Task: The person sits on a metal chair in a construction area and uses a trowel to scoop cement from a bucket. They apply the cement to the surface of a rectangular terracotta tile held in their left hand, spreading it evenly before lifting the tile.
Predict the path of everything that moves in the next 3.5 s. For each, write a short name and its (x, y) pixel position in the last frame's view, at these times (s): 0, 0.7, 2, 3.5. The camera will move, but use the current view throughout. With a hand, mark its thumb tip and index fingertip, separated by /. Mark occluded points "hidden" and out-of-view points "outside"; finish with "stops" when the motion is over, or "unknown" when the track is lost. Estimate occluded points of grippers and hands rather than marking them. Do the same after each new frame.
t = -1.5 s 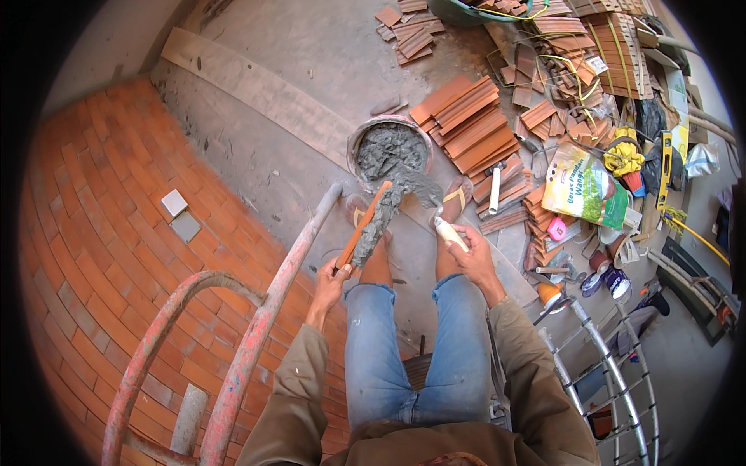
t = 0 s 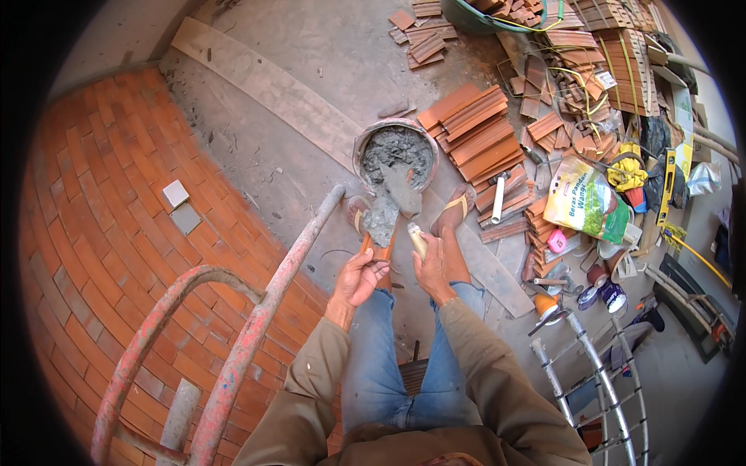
rectangular terracotta tile with cement: (379, 230) (352, 241) outside outside
trowel with pale handle: (407, 207) (407, 179) outside hidden
left hand: (367, 249)/(373, 251) (337, 286)/(346, 279) outside outside
right hand: (419, 255)/(427, 235) (402, 207)/(408, 192) outside outside

